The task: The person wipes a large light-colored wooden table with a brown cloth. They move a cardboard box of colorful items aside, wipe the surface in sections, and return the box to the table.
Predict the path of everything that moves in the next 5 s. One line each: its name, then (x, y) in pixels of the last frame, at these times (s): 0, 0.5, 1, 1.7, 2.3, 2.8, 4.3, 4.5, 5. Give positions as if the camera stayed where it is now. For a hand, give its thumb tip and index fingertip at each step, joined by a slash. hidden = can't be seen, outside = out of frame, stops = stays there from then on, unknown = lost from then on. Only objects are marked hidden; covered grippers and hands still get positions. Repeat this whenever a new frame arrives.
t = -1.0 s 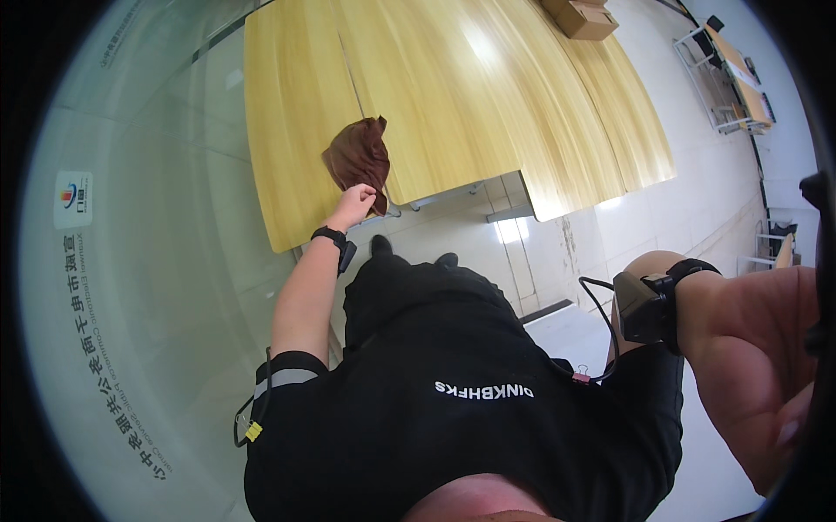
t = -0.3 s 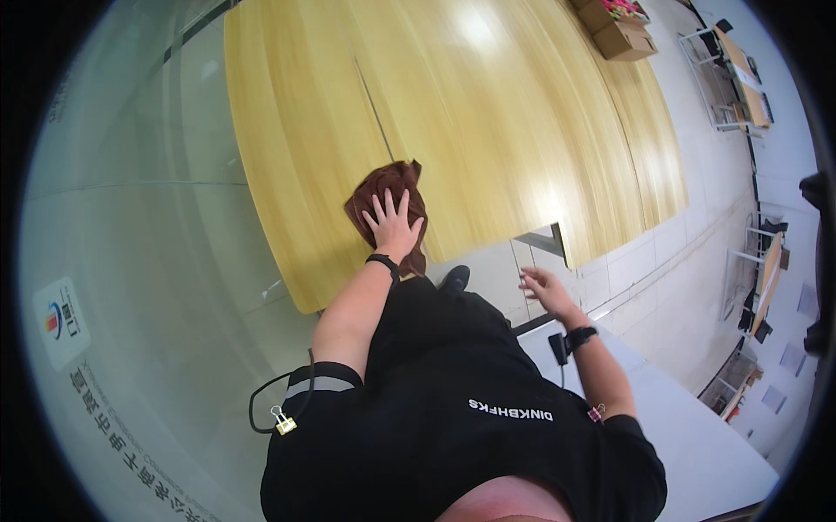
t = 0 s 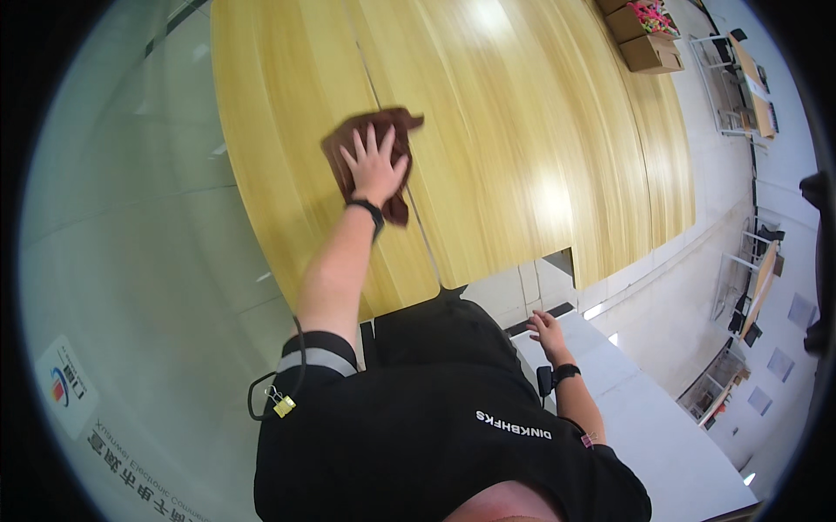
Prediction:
brown cloth: (372, 153) (371, 156) (390, 252) (347, 104) (381, 266) (352, 188) (337, 179) (331, 142) (364, 217)
left hand: (405, 160)/(392, 129) (399, 169)/(384, 141) (424, 262)/(405, 239) (378, 107)/(362, 82) (415, 272)/(394, 253) (383, 188)/(369, 166) (369, 184)/(357, 160) (359, 144)/(349, 122) (390, 232)/(379, 207)
right hand: (533, 315)/(532, 311) (549, 278)/(554, 265) (526, 242)/(535, 196) (535, 257)/(544, 208) (529, 243)/(537, 195) (532, 251)/(541, 203) (517, 245)/(529, 198) (522, 249)/(529, 201) (512, 235)/(519, 189)

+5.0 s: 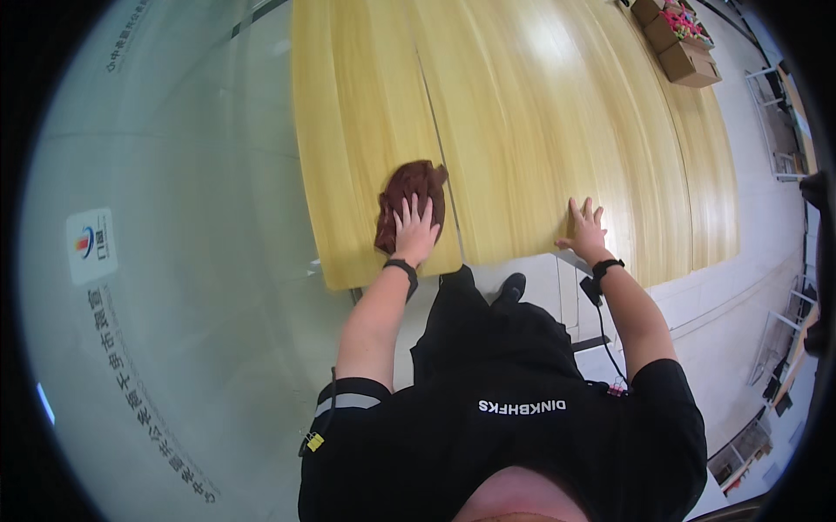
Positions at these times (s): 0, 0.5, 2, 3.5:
brown cloth: (411, 205) (398, 219) (368, 246) (346, 207)
left hand: (436, 224)/(428, 197) (421, 225)/(413, 199) (388, 248)/(379, 225) (367, 210)/(354, 189)
right hand: (560, 247)/(572, 199) (537, 251)/(557, 198) (557, 254)/(573, 201) (562, 256)/(579, 201)

